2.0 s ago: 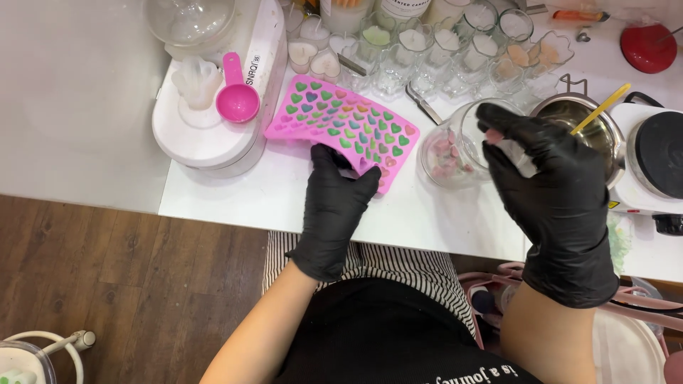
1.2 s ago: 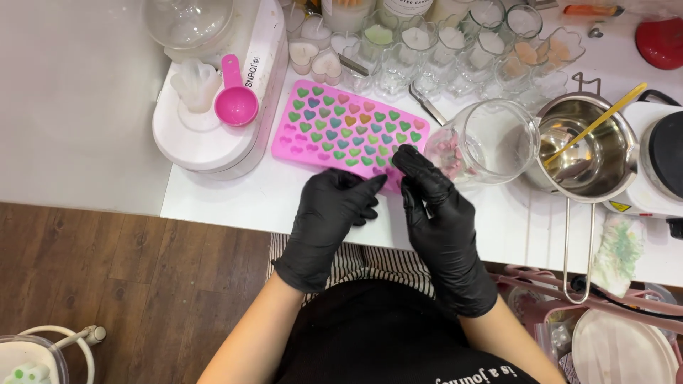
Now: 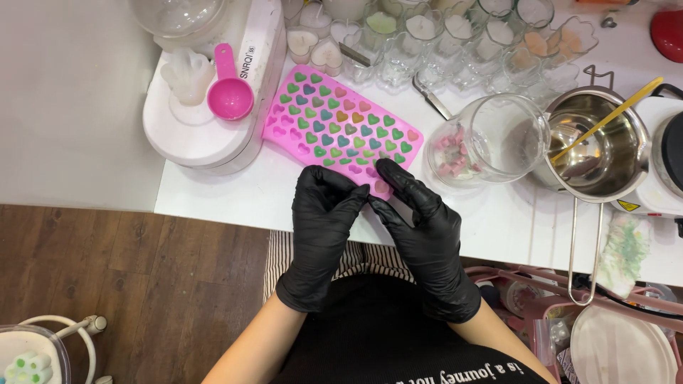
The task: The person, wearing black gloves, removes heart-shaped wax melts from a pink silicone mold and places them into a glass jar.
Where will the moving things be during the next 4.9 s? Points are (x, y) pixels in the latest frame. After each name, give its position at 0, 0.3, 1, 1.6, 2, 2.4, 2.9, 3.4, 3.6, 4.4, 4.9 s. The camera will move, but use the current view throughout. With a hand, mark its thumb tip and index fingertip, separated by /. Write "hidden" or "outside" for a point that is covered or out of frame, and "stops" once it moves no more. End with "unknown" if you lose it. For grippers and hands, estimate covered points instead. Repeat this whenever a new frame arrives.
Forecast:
pink wax heart: (381, 188) (380, 188) (505, 165) hidden hidden hidden hidden hidden hidden hidden hidden
pink wax heart: hidden hidden (386, 179) hidden hidden hidden hidden (394, 177) (396, 176) (527, 129) hidden
pink wax heart: (413, 135) (410, 138) (407, 146) (411, 136) (418, 136) (417, 139) (413, 144) (411, 146) (411, 147) (407, 151) (420, 130)
left hand: (363, 191)/(342, 186) (362, 193)/(341, 187) (351, 211)/(345, 200) (361, 183)/(371, 169) (365, 183)/(377, 176) (364, 180)/(372, 173) (362, 181)/(366, 172) (373, 187)/(367, 155) (373, 186)/(368, 162) (357, 177)/(363, 182) (389, 169)/(385, 145)
right hand: (375, 203)/(392, 161) (374, 205)/(385, 165) (474, 169)/(497, 145) (403, 210)/(419, 173) (394, 200)/(386, 172) (383, 205)/(378, 184) (383, 207)/(388, 184) (383, 193)/(403, 150) (384, 192)/(397, 149) (512, 138)/(526, 113) (470, 198)/(474, 170)

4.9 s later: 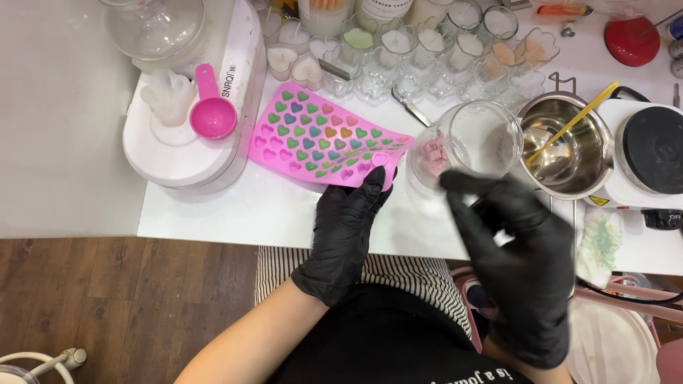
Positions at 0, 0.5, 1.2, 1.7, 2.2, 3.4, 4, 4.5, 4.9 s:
pink silicone heart mold: (324, 139) (330, 145) (319, 144) (318, 143) (321, 144) (332, 159) (324, 169) stops
pink wax heart: hidden (372, 184) (375, 180) (379, 180) (409, 185) hidden hidden hidden hidden
pink wax heart: (402, 140) (399, 150) hidden hidden hidden (401, 162) (395, 183) (395, 187) (391, 189)
left hand: (375, 178)/(370, 155) (359, 198)/(353, 184) (356, 194)/(349, 168) (361, 193)/(352, 159) (351, 196)/(342, 164) (351, 208)/(346, 181) (335, 216)/(313, 238) (379, 204)/(390, 177) (378, 204)/(383, 172)
right hand: (453, 203)/(456, 176) (390, 182)/(386, 193) (366, 196)/(378, 156) (368, 193)/(379, 153) (394, 197)/(402, 172) (369, 196)/(379, 165) (392, 195)/(396, 204) (396, 202)/(400, 195) (395, 203)/(398, 191)

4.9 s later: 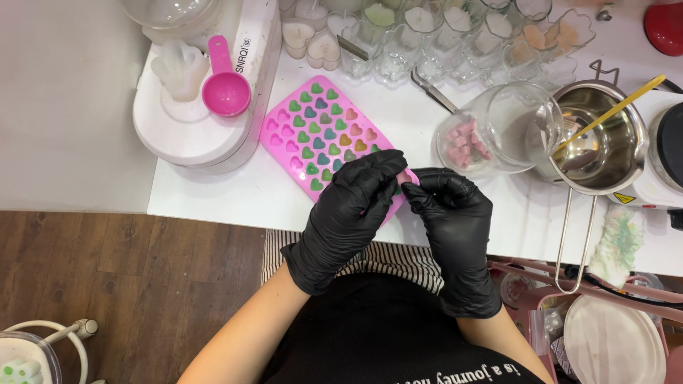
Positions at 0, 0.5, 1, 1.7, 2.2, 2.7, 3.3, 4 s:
pink wax heart: (403, 177) (396, 180) (493, 130) hidden hidden hidden hidden hidden
green wax heart: hidden hidden hidden hidden hidden (376, 205) (373, 204) (361, 208)
green wax heart: hidden hidden hidden hidden hidden (389, 196) (383, 202) (375, 209)
left hand: (390, 192)/(397, 160) (399, 193)/(403, 160) (497, 144)/(506, 112) (393, 168)/(400, 167) (402, 174)/(405, 160) (380, 228)/(403, 218) (355, 214)/(360, 198) (342, 211)/(348, 197)
right hand: (407, 192)/(410, 180) (405, 196)/(411, 187) (409, 205)/(421, 175) (402, 190)/(415, 192) (413, 184)/(423, 182) (410, 194)/(413, 194) (387, 220)/(397, 204) (376, 226)/(390, 187)

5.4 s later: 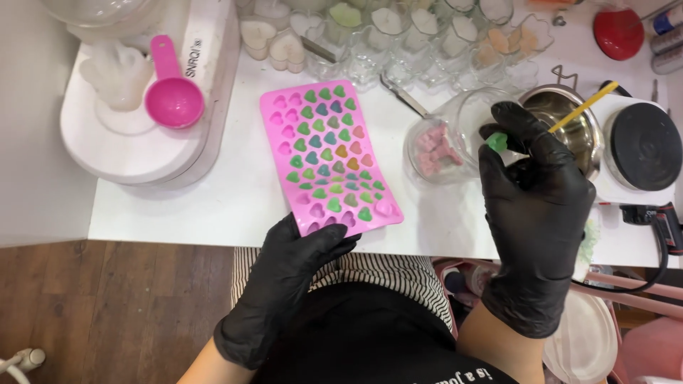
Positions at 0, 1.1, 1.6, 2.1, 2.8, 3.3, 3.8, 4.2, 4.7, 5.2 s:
pink silicone heart mold: (326, 158) (308, 155) (303, 160) (302, 161) (306, 165) (308, 166) (305, 179) (300, 182) (299, 179) (303, 177)
green wax heart: (496, 142) (440, 178) stops
green wax heart: (384, 208) (391, 195) (391, 202) (398, 200) (394, 196) (433, 192) (460, 141) stops
left hand: (337, 230)/(340, 211) (360, 220)/(360, 192) (356, 224)/(352, 195) (361, 223)/(354, 188) (363, 228)/(355, 192) (362, 217)/(353, 189) (316, 240)/(323, 222) (327, 245)/(330, 218) (325, 244)/(327, 214) (313, 236)/(320, 224)
right hand: (489, 153)/(506, 114) (376, 213)/(377, 177) (370, 211)/(376, 178) (387, 210)/(388, 181) (376, 215)/(388, 182) (420, 199)/(429, 179) (376, 251)/(408, 196) (373, 233)/(369, 218) (362, 251)/(356, 231) (370, 247)/(351, 231)

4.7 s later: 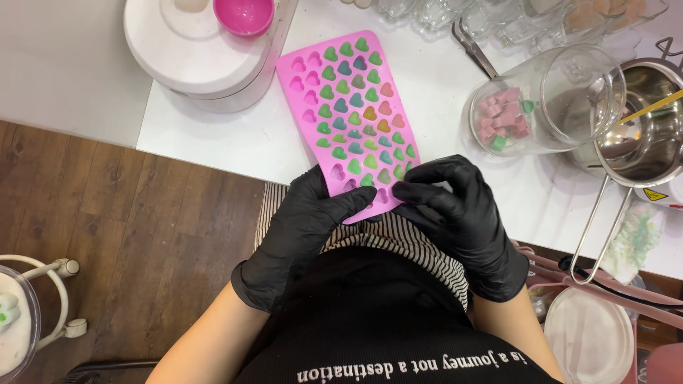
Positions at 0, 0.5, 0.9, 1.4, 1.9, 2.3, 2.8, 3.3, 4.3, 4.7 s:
pink silicone heart mold: (349, 124) (353, 124) (353, 126) (352, 118) (357, 124) (366, 123) (361, 120) (362, 122) (372, 112) (372, 113)
green wax heart: hidden hidden (376, 183) (391, 178) (547, 164) (515, 89) stops
green wax heart: hidden hidden hidden hidden hidden (376, 169) (370, 169) (384, 169) (416, 161) (428, 153)
green wax heart: hidden hidden hidden hidden hidden (361, 155) (357, 155) (370, 154) (394, 141) (390, 144)
green wax heart: hidden hidden hidden hidden hidden (344, 144) (344, 142) (355, 140) (375, 130) (371, 132)
left hand: (366, 194)/(370, 167) (354, 186)/(360, 177) (353, 194)/(355, 177) (364, 183)/(361, 171) (361, 185)/(356, 170) (355, 184)/(353, 169) (355, 167)/(352, 152) (365, 177)/(361, 155) (378, 174)/(368, 153) (379, 175)/(366, 149)
right hand: (400, 210)/(402, 185) (409, 209)/(394, 186) (363, 206)/(371, 156) (371, 196)/(380, 147) (495, 153)/(551, 129) (550, 120)/(581, 93) (382, 194)/(384, 174) (373, 184)/(388, 141) (401, 172)/(407, 134) (421, 156)/(411, 139)

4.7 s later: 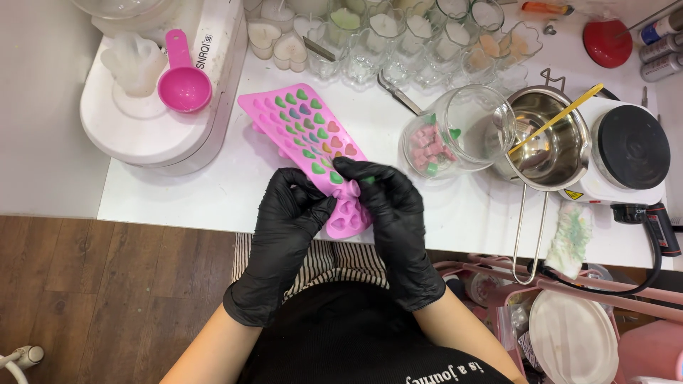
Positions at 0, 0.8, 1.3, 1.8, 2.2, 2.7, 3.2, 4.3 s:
green wax heart: (369, 180) (441, 141) stops
green wax heart: (336, 177) (329, 185) (324, 186) (328, 182) (332, 178) (341, 178) (356, 176) hidden
green wax heart: (318, 169) (313, 179) (310, 176) (314, 172) (317, 168) (326, 167) (336, 163) (303, 176)
left hand: (332, 205)/(316, 184) (301, 175)/(317, 177) (301, 174)/(313, 177) (314, 192)/(320, 173) (313, 187)/(316, 182) (323, 189)/(321, 182) (332, 186)/(325, 186) (298, 160)/(278, 161)
right hand: (363, 184)/(353, 170) (357, 236)/(376, 183) (344, 216)/(335, 188) (339, 201)/(340, 167) (322, 199)/(330, 156) (329, 201)/(338, 149) (345, 187)/(344, 155) (310, 235)/(320, 182)

